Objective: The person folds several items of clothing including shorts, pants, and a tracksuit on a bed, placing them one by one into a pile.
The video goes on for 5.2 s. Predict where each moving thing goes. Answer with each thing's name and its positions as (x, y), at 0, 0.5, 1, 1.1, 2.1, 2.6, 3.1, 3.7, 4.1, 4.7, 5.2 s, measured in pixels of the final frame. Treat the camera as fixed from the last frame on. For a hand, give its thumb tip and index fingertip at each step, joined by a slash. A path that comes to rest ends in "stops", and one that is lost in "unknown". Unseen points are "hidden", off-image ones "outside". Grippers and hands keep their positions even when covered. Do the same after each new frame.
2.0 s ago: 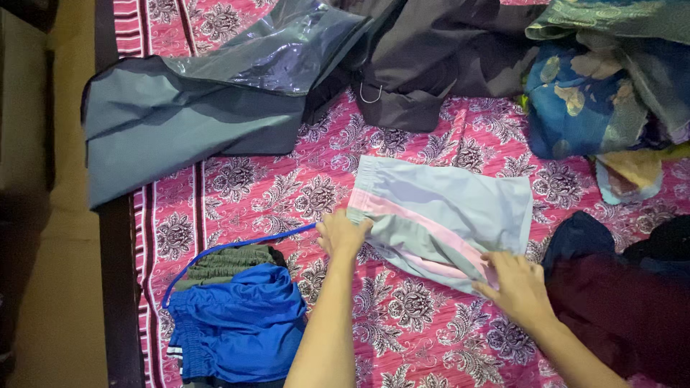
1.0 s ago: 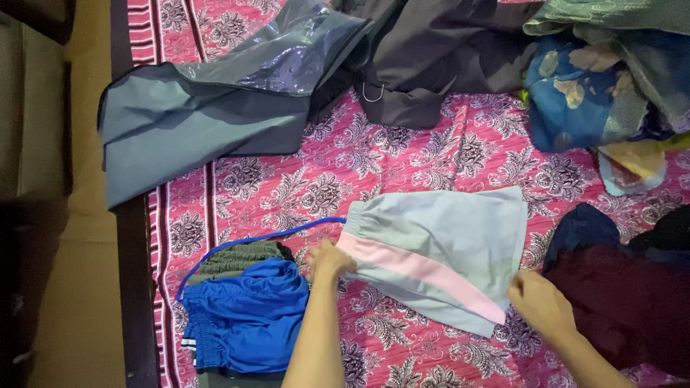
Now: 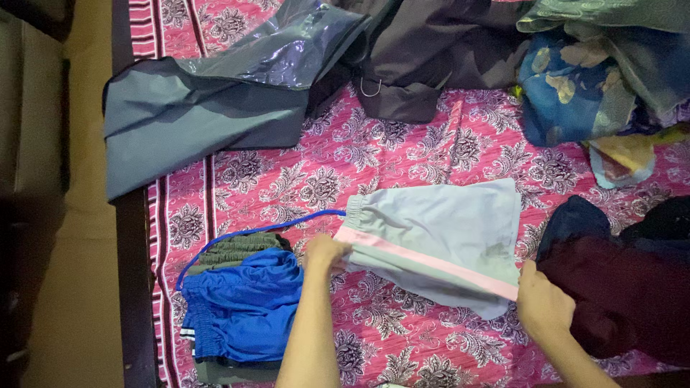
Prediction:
light gray shorts with pink stripe: (437, 242) (433, 243) (435, 244) (435, 243) (435, 266) (430, 272) (427, 262) (422, 235) (423, 233) (456, 230) (486, 237)
left hand: (351, 250)/(341, 255) (350, 255)/(332, 250) (350, 252)/(319, 250) (354, 256)/(330, 256) (352, 284)/(336, 275) (348, 293)/(325, 284) (340, 273)/(342, 276) (344, 230)/(326, 231) (366, 243)/(339, 245) (476, 250)/(471, 234) (457, 237)/(453, 221)
right hand: (522, 280)/(529, 275) (491, 308)/(519, 302) (478, 304)/(499, 305) (476, 300)/(501, 301) (490, 322)/(495, 321) (496, 323)/(502, 318) (514, 299)/(511, 301) (504, 242)/(520, 236) (475, 259)/(481, 243) (493, 234)/(483, 234) (522, 242)/(516, 232)

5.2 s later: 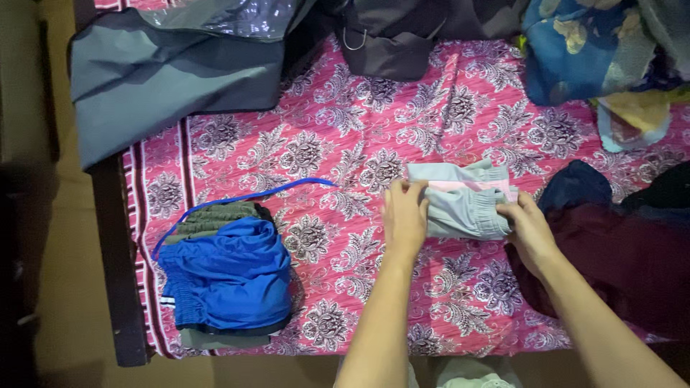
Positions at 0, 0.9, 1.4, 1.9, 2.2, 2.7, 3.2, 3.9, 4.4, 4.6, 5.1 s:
light gray shorts with pink stripe: (459, 202) (461, 201) (460, 198) (447, 206) (351, 211) (201, 272) (200, 280) (203, 295) stops
left hand: (428, 202)/(425, 185) (431, 186)/(427, 186) (426, 205)/(401, 196) (425, 204)/(412, 195) (320, 217)/(302, 210) (159, 287)/(131, 285) (197, 288)/(193, 282) (270, 247)/(261, 236) (453, 254)/(446, 242) (494, 271)/(484, 264) (517, 256)/(507, 261)
right hand: (500, 207)/(496, 196) (496, 185)/(504, 172) (498, 198)/(514, 185) (472, 215)/(466, 215) (380, 214)/(385, 196) (235, 283)/(260, 244) (258, 287)/(276, 252) (412, 227)/(428, 207) (570, 232)/(588, 216) (666, 267)/(686, 237) (594, 252)/(608, 235)

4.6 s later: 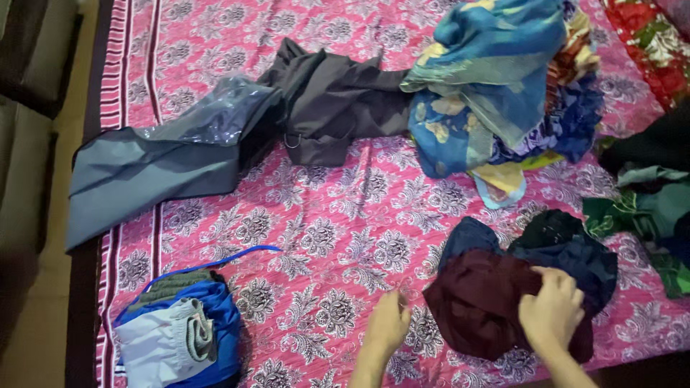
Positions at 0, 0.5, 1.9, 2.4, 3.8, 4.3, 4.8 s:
maroon track pants: (505, 306) (496, 309) (360, 280) (336, 291) (302, 237) (289, 244) (266, 245)
left hand: (408, 307)/(401, 303) (424, 294)/(422, 301) (322, 264)/(331, 265) (301, 290)/(272, 283) (258, 233)/(246, 228) (267, 235)/(252, 238) (269, 243)/(261, 230)
right hand: (530, 297)/(538, 273) (474, 287)/(484, 274) (382, 283)/(382, 272) (355, 288)/(353, 271) (370, 179)/(372, 166) (336, 231)/(356, 207) (315, 266)/(302, 240)

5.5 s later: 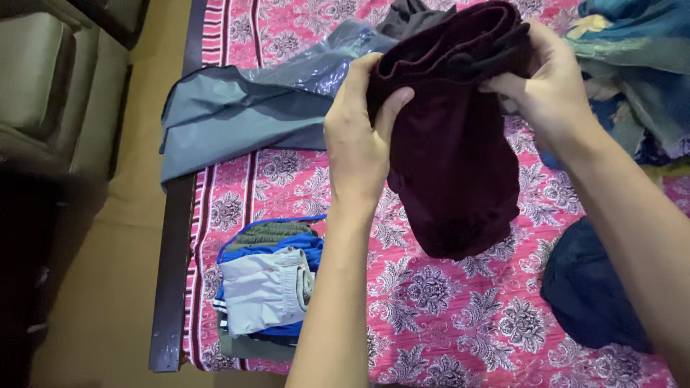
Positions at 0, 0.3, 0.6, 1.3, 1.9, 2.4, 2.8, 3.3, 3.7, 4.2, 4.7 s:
maroon track pants: (451, 140) (454, 151) (463, 146) (460, 53) (482, 101) (560, 226) (642, 280) outside outside outside outside
left hand: (409, 88)/(378, 56) (420, 135)/(388, 80) (404, 102)/(389, 35) outside outside (606, 191)/(584, 125) outside outside (682, 183)/(607, 43) (506, 191)/(492, 154) (551, 226)/(556, 197)
right hand: (488, 87)/(495, 52) (485, 105)/(481, 74) (497, 66)/(497, 40) outside outside (598, 130)/(576, 104) outside/(680, 76) outside unknown

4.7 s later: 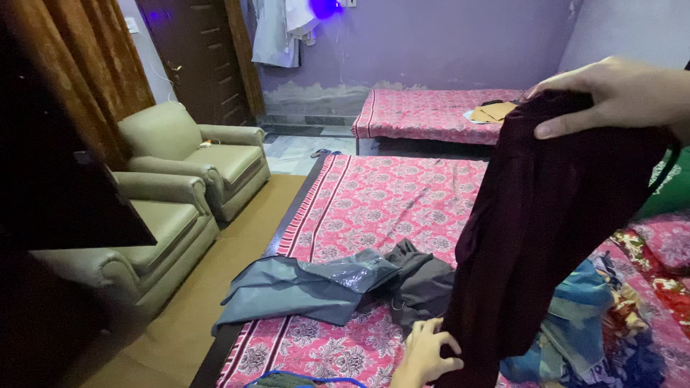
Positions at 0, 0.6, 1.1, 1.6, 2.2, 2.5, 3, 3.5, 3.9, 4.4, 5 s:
maroon track pants: (534, 237) (537, 240) (516, 233) (506, 235) (505, 280) (495, 293) (464, 300) (456, 331) outside outside outside
left hand: (454, 365)/(456, 347) (462, 358)/(457, 343) (438, 318)/(437, 306) (384, 292)/(385, 283) (347, 282)/(352, 274) (356, 253)/(362, 248) (372, 253)/(378, 247) (352, 302)/(362, 295) outside outside outside
right hand: (537, 136)/(538, 103) (546, 140)/(554, 107) (525, 150)/(520, 124) (543, 160)/(537, 140) (608, 245)/(610, 236) (608, 274)/(619, 254) (561, 300)/(559, 280) (573, 350)/(569, 335) outside outside outside

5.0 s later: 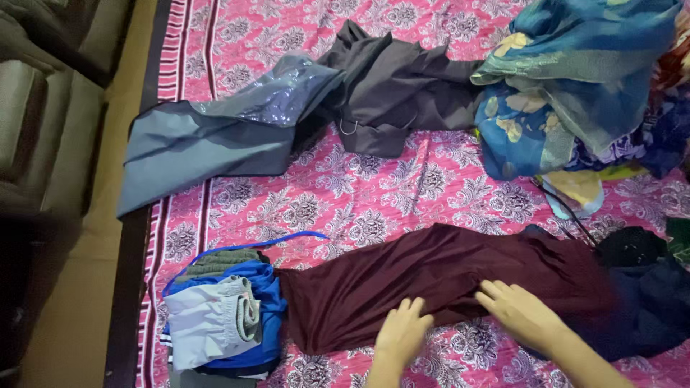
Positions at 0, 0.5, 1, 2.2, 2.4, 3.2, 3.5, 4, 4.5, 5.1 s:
maroon track pants: (444, 280) (447, 284) (442, 285) (469, 283) (470, 282) (384, 294) (384, 291) (362, 293) (369, 294) (370, 294)
left hand: (421, 334)/(425, 326) (428, 340)/(430, 324) (439, 331)/(432, 322) (367, 311)/(357, 304) (358, 316)/(347, 307) (310, 321)/(292, 328) (316, 301)/(300, 305) (297, 306)/(300, 309) (318, 307)/(290, 309) (339, 318)/(312, 312)
right hand: (497, 315)/(479, 299) (501, 314)/(489, 301) (510, 301)/(516, 292) (613, 269)/(640, 259) (621, 265)/(643, 255) (395, 282)/(414, 259) (331, 298)/(344, 273) (298, 314)/(303, 293) (446, 288)/(463, 275) (431, 288)/(453, 271)

